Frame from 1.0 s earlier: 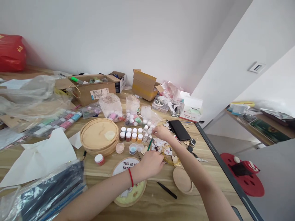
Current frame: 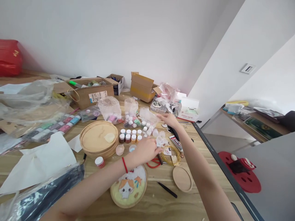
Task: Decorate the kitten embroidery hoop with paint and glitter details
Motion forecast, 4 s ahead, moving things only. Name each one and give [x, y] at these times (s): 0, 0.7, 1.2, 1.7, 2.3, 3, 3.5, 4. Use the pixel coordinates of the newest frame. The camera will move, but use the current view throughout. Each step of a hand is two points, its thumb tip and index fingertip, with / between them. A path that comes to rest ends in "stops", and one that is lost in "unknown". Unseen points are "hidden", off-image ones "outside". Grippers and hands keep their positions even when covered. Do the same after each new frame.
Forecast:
left hand: [162, 149]/[155, 151] [144, 113]/[145, 114] [142, 113]/[142, 114] [143, 114]/[144, 114] [150, 113]/[149, 115] [146, 114]/[147, 117] [146, 115]/[146, 116] [144, 114]/[144, 116]

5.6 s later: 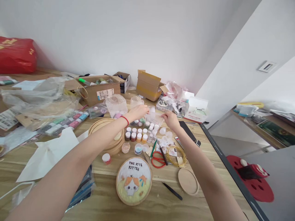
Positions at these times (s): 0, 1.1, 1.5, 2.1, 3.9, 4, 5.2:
red paint jar with white lid: [106, 158] [106, 158] [106, 158] [106, 158] [106, 158] [106, 158] [141, 163]
clear plastic bag of paint jars: [137, 103] [142, 109] [144, 112] stops
right hand: [163, 116]/[161, 118] [162, 116]/[161, 116] [160, 116]/[162, 111] [167, 120]/[170, 114] [148, 149]/[149, 142] [147, 149]/[148, 142] [140, 169]/[137, 158]

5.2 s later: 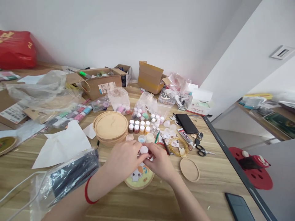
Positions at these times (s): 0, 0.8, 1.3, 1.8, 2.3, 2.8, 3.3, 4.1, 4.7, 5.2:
red paint jar with white lid: [144, 152] [127, 83] hidden hidden hidden hidden hidden hidden hidden hidden
small cup of blue paint: [142, 139] [142, 139] [142, 139] [142, 139] [142, 140] [141, 140] [139, 138] [140, 136] stops
left hand: [146, 153]/[140, 153] [115, 102]/[116, 103] [116, 101]/[118, 100] unknown
right hand: [144, 157]/[140, 147] [125, 87]/[125, 82] [163, 94]/[160, 104] [153, 140]/[151, 134] [143, 144]/[139, 135] [143, 144]/[139, 135] [142, 139]/[140, 135] [150, 139]/[151, 131] [152, 141]/[152, 135] [148, 141]/[148, 139]

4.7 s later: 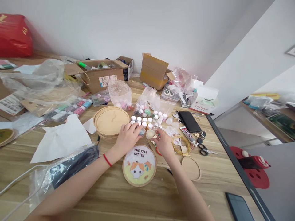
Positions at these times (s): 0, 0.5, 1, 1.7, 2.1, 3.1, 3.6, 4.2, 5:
left hand: [140, 136]/[141, 129] [135, 140]/[135, 139] [136, 139]/[137, 138] [135, 139]/[136, 136] [130, 145]/[129, 146] [122, 151]/[119, 157] stops
right hand: [153, 139]/[154, 132] [150, 138]/[150, 136] [147, 137]/[150, 135] [147, 138]/[150, 135] [163, 147]/[162, 149] [154, 142]/[158, 136] [154, 144]/[159, 138] [155, 145]/[158, 140] [156, 135]/[159, 133]

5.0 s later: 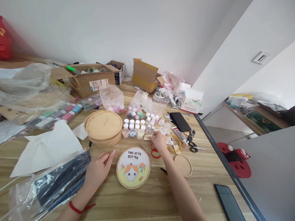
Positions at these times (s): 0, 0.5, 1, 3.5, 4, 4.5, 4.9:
small beige card: [176, 147] [176, 147] [176, 147] hidden [195, 141] [151, 137] [149, 137]
left hand: [114, 155]/[112, 162] [115, 155]/[116, 158] [173, 155]/[175, 154] unknown
right hand: [149, 137]/[152, 135] [175, 141]/[175, 139] [180, 153]/[181, 151] unknown

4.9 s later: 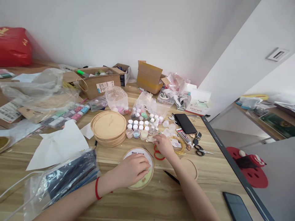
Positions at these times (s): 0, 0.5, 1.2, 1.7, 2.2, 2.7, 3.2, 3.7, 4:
left hand: [148, 172]/[150, 170] [143, 158]/[146, 158] [149, 151]/[149, 150] [154, 154]/[149, 151] [150, 151]/[143, 152] [149, 149]/[143, 150] [149, 149]/[144, 149] [148, 149]/[146, 150] [143, 150]/[142, 152]
right hand: [155, 141]/[152, 139] [154, 141]/[149, 138] [156, 143]/[153, 138] [155, 141]/[152, 138] [154, 141]/[151, 139] [154, 140]/[151, 138] [166, 135]/[162, 136] [164, 148]/[165, 143] [168, 149]/[168, 144]

